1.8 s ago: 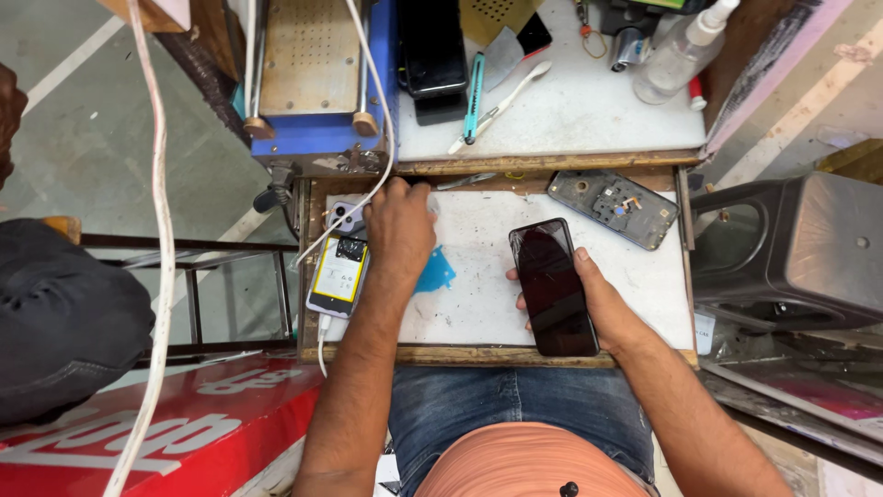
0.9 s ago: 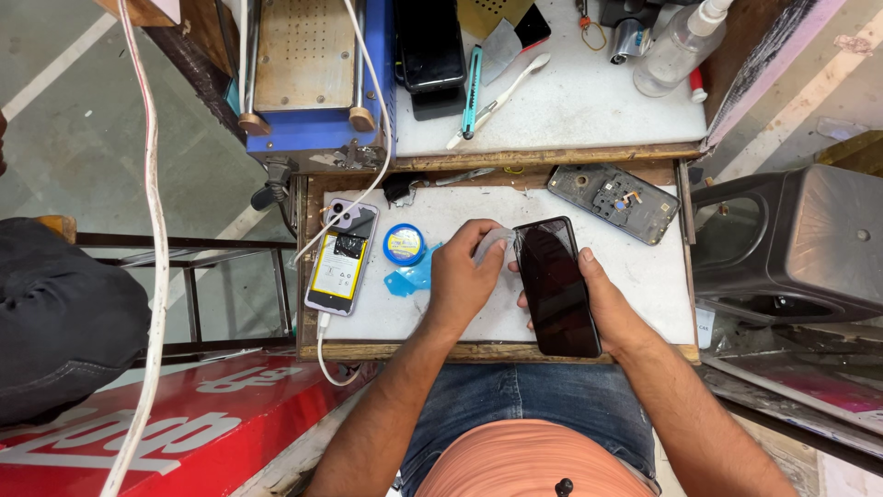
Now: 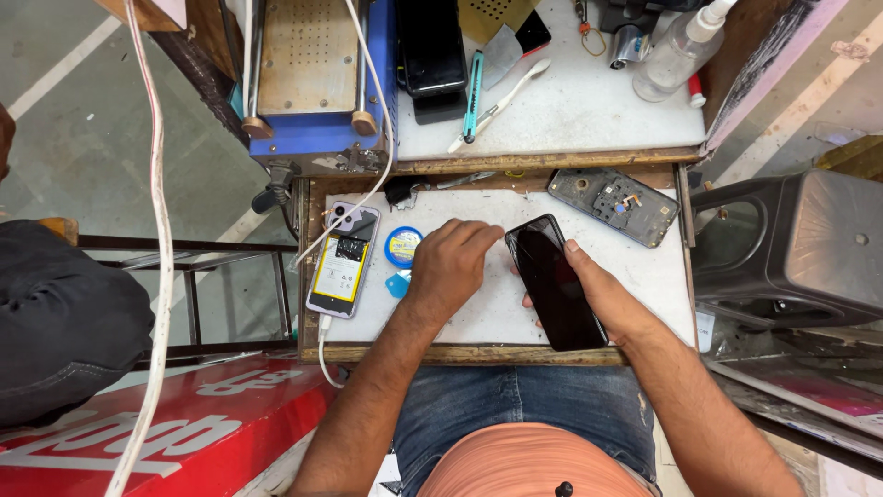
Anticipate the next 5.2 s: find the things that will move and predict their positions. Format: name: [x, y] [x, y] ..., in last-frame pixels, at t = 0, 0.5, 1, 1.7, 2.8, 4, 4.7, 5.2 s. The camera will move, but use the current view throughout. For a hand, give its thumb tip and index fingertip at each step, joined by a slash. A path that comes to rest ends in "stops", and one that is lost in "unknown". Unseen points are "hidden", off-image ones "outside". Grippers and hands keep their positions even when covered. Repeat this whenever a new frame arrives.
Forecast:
thin grey pry card: [504, 240] [502, 238] [501, 237] [487, 230] [499, 243] hidden [501, 250] [479, 248]
left hand: [481, 243]/[498, 233] [483, 242]/[499, 234] [483, 236]/[499, 229] [488, 228]/[489, 220] [499, 239]/[504, 231] [489, 254]/[509, 244] [513, 251]/[517, 238] [493, 242]/[490, 234]
right hand: [569, 239]/[523, 255] [572, 240]/[524, 264] [572, 238]/[523, 261] [570, 239]/[521, 259] [582, 241]/[534, 255] [585, 239]/[533, 261] [601, 238]/[543, 251] [599, 241]/[540, 260]

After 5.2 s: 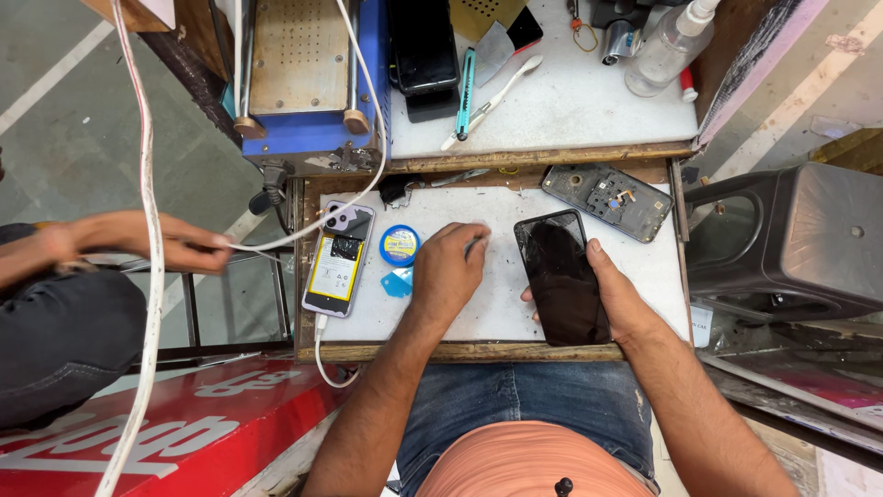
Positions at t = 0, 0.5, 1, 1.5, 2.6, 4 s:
black phone with cracked screen: [561, 277] [558, 280] [556, 283] [558, 280] [718, 281] [802, 319]
thin grey pry card: [475, 246] [484, 249] [486, 244] hidden hidden [517, 264]
left hand: [489, 240]/[486, 232] [500, 245]/[500, 240] [500, 239]/[501, 234] [497, 248]/[505, 231] [476, 250]/[487, 226] [506, 260]/[503, 259]
right hand: [594, 237]/[536, 257] [590, 243]/[533, 263] [586, 249]/[527, 266] [589, 243]/[531, 259] [807, 247]/[704, 213] [831, 292]/[768, 271]

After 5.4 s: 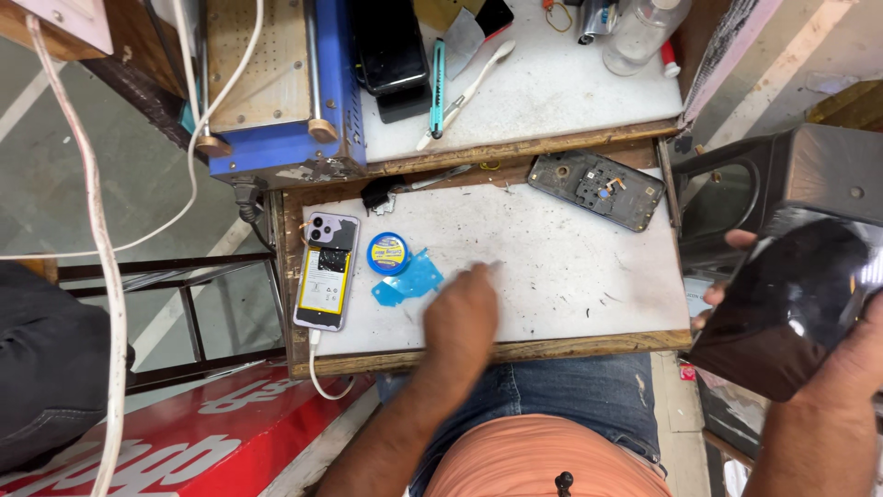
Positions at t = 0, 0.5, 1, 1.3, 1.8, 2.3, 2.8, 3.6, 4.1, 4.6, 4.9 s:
black phone with cracked screen: [789, 304] [582, 265] [302, 53] [254, 31] [259, 60] stops
thin grey pry card: [491, 271] [514, 240] [514, 240] [514, 240] [514, 240] [519, 235] [541, 254] [576, 283] hidden hidden hidden
left hand: [491, 281]/[491, 269] [545, 296]/[551, 274] [297, 113]/[285, 75] [291, 70]/[252, 32] [458, 251]/[456, 235] [514, 257]/[501, 219] [456, 247]/[455, 231] [558, 316]/[560, 303] [521, 274]/[525, 269] [494, 262]/[495, 243] [453, 207]/[474, 161]
right hand: outside/[764, 244] [640, 232]/[566, 215] [599, 258]/[580, 239] [609, 286]/[604, 266] [532, 292]/[535, 277] [773, 239]/[772, 230] [645, 287]/[649, 279] [744, 260]/[756, 256] [699, 268]/[706, 258] [571, 235]/[571, 221] [508, 185]/[512, 178]

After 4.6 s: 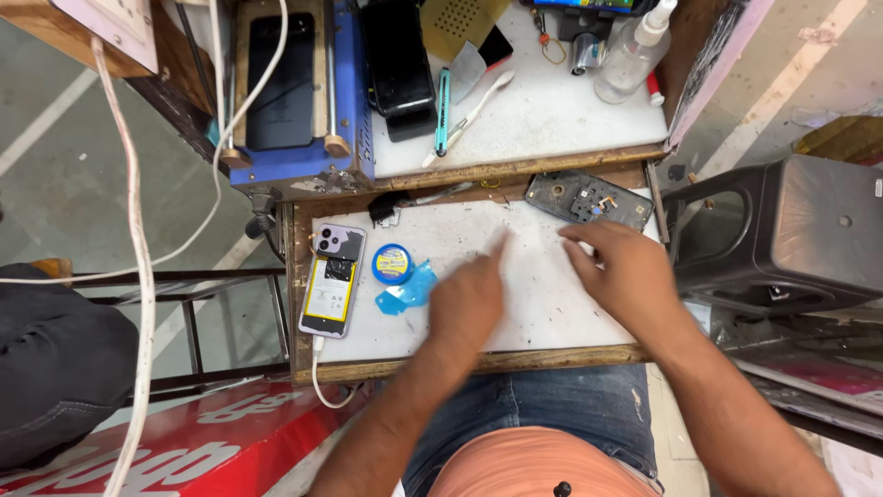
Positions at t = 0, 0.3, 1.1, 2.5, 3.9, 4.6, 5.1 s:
thin grey pry card: hidden hidden [254, 351] hidden [400, 352] [552, 312] hidden
left hand: [493, 275]/[494, 257] [454, 222]/[475, 179] [272, 332]/[259, 341] [319, 389]/[311, 384] [402, 319]/[404, 303] [535, 329]/[549, 312] [612, 371]/[627, 357]
right hand: [567, 248]/[566, 236] [507, 202]/[510, 196] [818, 260]/[819, 256] [474, 324]/[467, 320] [554, 378]/[551, 347] [675, 318]/[685, 286] [744, 300]/[764, 266]

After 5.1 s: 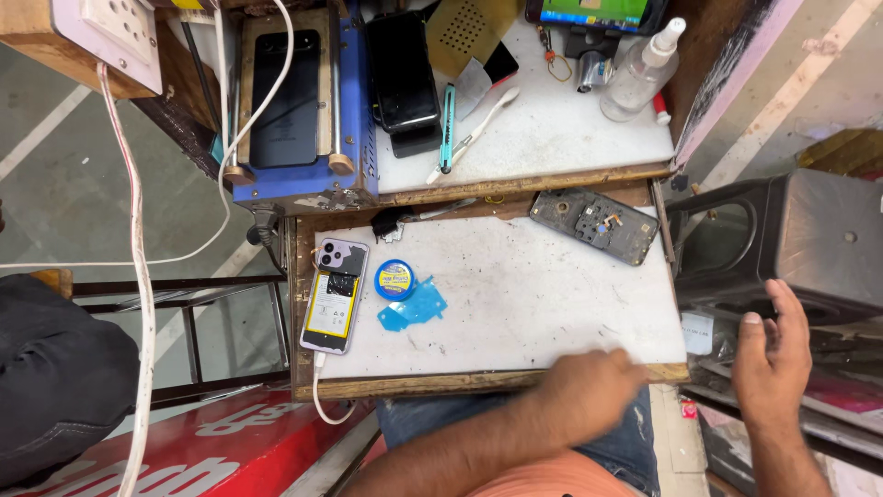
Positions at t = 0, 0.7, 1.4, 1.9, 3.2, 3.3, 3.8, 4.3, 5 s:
thin grey pry card: hidden hidden [538, 308] hidden [414, 328] [381, 315] [375, 317] [367, 318] [367, 318]
left hand: [616, 389]/[631, 374] [537, 271]/[530, 275] [520, 352]/[531, 315] [526, 379]/[542, 372] [403, 339]/[398, 335] [379, 325]/[367, 316] [399, 304]/[384, 287] [471, 326]/[470, 316] [343, 287]/[330, 269]
right hand: [750, 319]/[770, 286] [772, 326]/[789, 289] [688, 311]/[686, 281] [634, 316]/[625, 292] [566, 331]/[556, 313] [574, 329]/[563, 310] [706, 304]/[711, 280] [584, 347]/[603, 295] [594, 328]/[628, 275]

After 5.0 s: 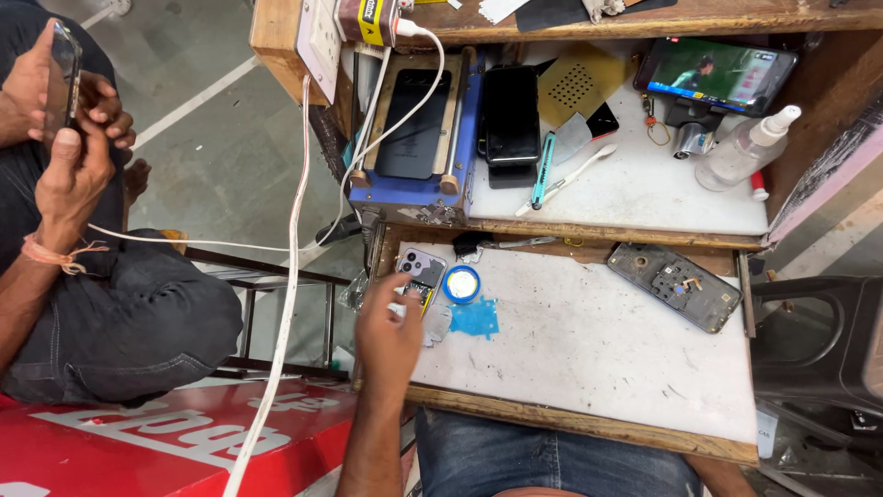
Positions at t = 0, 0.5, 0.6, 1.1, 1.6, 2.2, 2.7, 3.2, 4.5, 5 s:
dark phone with exposed battery: [61, 86] [61, 86] [61, 86] [61, 86] [292, 255] [518, 333] [519, 319] [520, 315] [509, 329] [504, 302]
left hand: [411, 294]/[403, 275] [329, 263]/[320, 251] [307, 265]/[298, 254] [298, 270]/[297, 256] [321, 262]/[301, 243] [517, 351]/[523, 327] [467, 361]/[459, 341] [469, 330]/[461, 301] [461, 367]/[469, 357] [484, 379]/[484, 371]
right hand: [645, 392]/[690, 345] [686, 381]/[701, 356] [685, 379]/[699, 353] [677, 383]/[694, 355] [669, 390]/[687, 356] [578, 390]/[588, 338] [550, 328]/[548, 316] [526, 319]/[527, 306] [555, 364]/[545, 341] [521, 297]/[519, 283]

